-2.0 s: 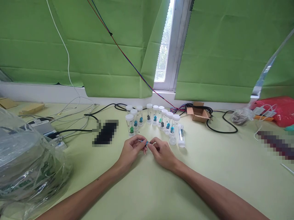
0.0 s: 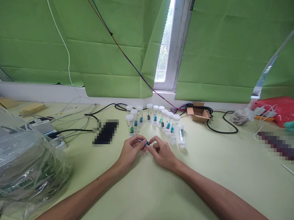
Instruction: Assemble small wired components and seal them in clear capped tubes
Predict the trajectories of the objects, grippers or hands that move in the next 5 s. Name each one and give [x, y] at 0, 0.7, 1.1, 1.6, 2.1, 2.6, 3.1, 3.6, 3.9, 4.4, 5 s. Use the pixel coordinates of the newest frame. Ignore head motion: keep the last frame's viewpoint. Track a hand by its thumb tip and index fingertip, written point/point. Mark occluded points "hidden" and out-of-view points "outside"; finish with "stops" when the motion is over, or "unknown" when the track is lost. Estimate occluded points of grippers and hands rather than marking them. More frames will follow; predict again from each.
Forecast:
right hand: [148, 146]/[149, 145] [148, 146]/[149, 147] [147, 146]/[149, 146] [148, 145]/[149, 149] [148, 145]/[150, 151] [148, 147]/[149, 150] [147, 147]/[149, 151] [148, 145]/[151, 153] [147, 147]/[148, 149] stops

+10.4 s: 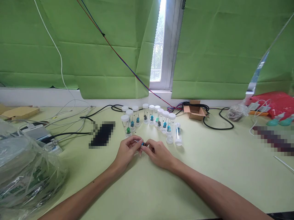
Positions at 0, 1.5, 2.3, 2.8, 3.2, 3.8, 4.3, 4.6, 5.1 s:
right hand: [143, 147]/[146, 152] [145, 145]/[147, 151] [143, 148]/[145, 148] [145, 145]/[148, 151] [144, 147]/[146, 148] [144, 147]/[146, 150] [143, 147]/[145, 147] [145, 145]/[147, 150] [144, 147]/[145, 146]

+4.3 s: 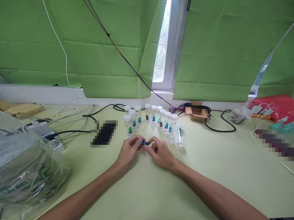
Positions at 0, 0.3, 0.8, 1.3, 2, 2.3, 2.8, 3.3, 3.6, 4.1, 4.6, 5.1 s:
right hand: [146, 147]/[147, 147] [147, 145]/[149, 150] [146, 147]/[147, 146] [146, 145]/[148, 147] [146, 148]/[147, 145] [147, 145]/[149, 150] [147, 146]/[148, 147] [147, 147]/[148, 146] [148, 144]/[150, 152] [147, 148]/[148, 146] [148, 145]/[149, 148] [148, 144]/[151, 153]

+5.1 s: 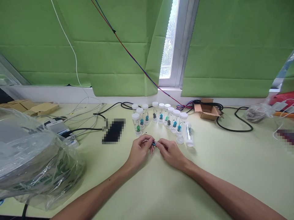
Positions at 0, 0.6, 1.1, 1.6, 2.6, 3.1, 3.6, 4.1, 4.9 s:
small blue wired component: [154, 144] [154, 144] [154, 143] [154, 142] [155, 143] [154, 141] [155, 143] [158, 150] [159, 150]
left hand: [155, 138]/[155, 143] [155, 138]/[155, 142] [155, 138]/[155, 142] [155, 138]/[155, 142] [155, 139]/[155, 144] [154, 138]/[157, 139] [155, 140]/[156, 139] [158, 148]/[164, 149] [160, 152]/[167, 155]
right hand: [157, 143]/[159, 151] [157, 143]/[160, 151] [156, 145]/[157, 146] [156, 146]/[157, 144] [157, 145]/[160, 151] [157, 144]/[157, 146] [157, 143]/[157, 146] [161, 138]/[161, 141] [159, 142]/[158, 143]

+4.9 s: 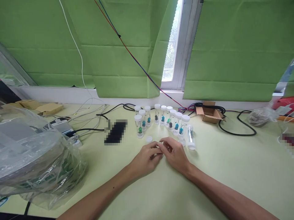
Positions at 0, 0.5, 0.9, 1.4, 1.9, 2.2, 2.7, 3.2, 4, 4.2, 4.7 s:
small blue wired component: [161, 152] [162, 152] [160, 151] [160, 151] [160, 152] [160, 153] [157, 154] [151, 143] [155, 143] [157, 142] [164, 141]
left hand: [162, 154]/[169, 157] [161, 154]/[166, 155] [156, 152]/[159, 153] [158, 146]/[160, 140] [161, 148]/[165, 143] [161, 148]/[163, 149] [160, 146]/[160, 151] [148, 137]/[150, 140] [147, 137]/[148, 140] [148, 136]/[149, 139] [151, 136]/[153, 142]
right hand: [161, 144]/[160, 145] [167, 141]/[165, 139] [182, 130]/[190, 123] [182, 129]/[192, 123] [181, 130]/[189, 123] [178, 131]/[188, 124] [172, 134]/[180, 127] [165, 141]/[165, 133] [160, 148]/[156, 141] [161, 147]/[158, 139] [163, 143]/[161, 135]

